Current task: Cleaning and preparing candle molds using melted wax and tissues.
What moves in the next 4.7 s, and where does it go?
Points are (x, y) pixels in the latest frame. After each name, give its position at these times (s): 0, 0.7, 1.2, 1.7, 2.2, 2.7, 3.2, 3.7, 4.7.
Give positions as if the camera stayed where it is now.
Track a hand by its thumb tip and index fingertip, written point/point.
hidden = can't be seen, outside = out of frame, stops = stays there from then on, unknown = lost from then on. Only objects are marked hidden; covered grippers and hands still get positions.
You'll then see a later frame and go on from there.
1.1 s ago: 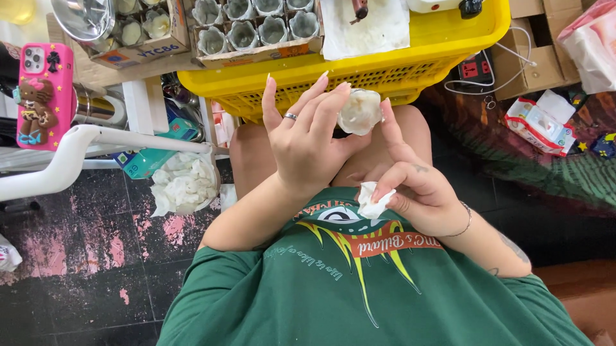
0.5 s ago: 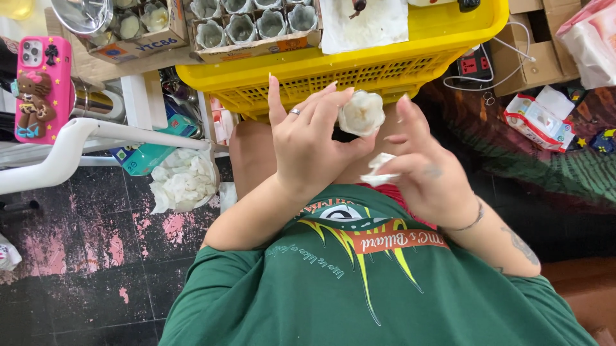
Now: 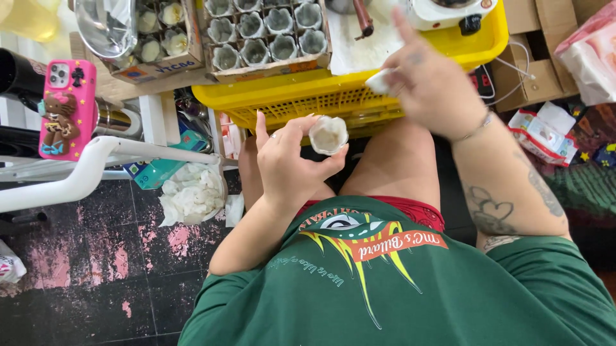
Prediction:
white flower-shaped candle mold: (328, 136) (288, 132) (293, 131) (297, 131) (316, 136) (352, 159) (342, 157) (338, 154) (310, 149)
crumpled white tissue: (380, 82) hidden hidden hidden (397, 94) (383, 148) (385, 201) (357, 208) (357, 52)
metal wax pot with wooden handle: (346, 5) outside outside (354, 6) stops
left hand: (343, 147)/(316, 123) (306, 141)/(277, 121) (311, 142)/(283, 121) (315, 143)/(286, 122) (333, 149)/(307, 122) (364, 168)/(340, 141) (351, 162)/(329, 138) (347, 163)/(326, 137) (323, 157)/(296, 133)
right hand: (393, 81)/(391, 70) (358, 41)/(367, 39) (365, 48)/(374, 38) (368, 50)/(379, 46) (408, 76)/(399, 75) (398, 134)/(389, 117) (392, 180)/(391, 185) (362, 192)/(361, 195) (363, 39)/(362, 38)

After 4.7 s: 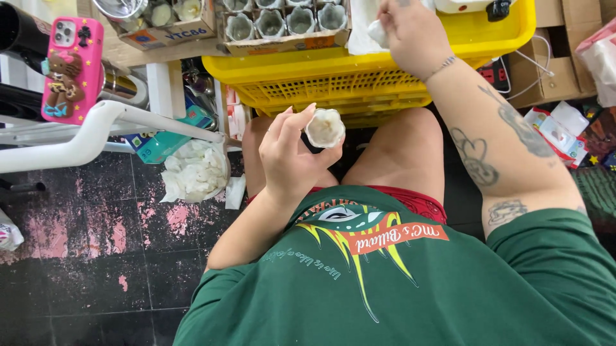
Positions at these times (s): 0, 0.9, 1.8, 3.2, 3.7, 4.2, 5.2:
white flower-shaped candle mold: (325, 128) (323, 124) (361, 145) (337, 125) (338, 119) (357, 128) (377, 145)
crumpled white tissue: (378, 34) hidden (402, 173) (382, 26) (393, 72) (408, 130) (397, 145)
left hand: (337, 138)/(312, 110) (338, 135)/(311, 107) (367, 159)/(346, 129) (349, 141)/(326, 114) (350, 135)/(328, 110) (362, 143)/(344, 113) (383, 161)/(370, 124)
right hand: (386, 20)/(385, 18) (387, 24)/(389, 23) (413, 151)/(409, 158) (392, 16)/(388, 11) (396, 32)/(394, 23) (426, 102)/(421, 106) (399, 142)/(389, 107)

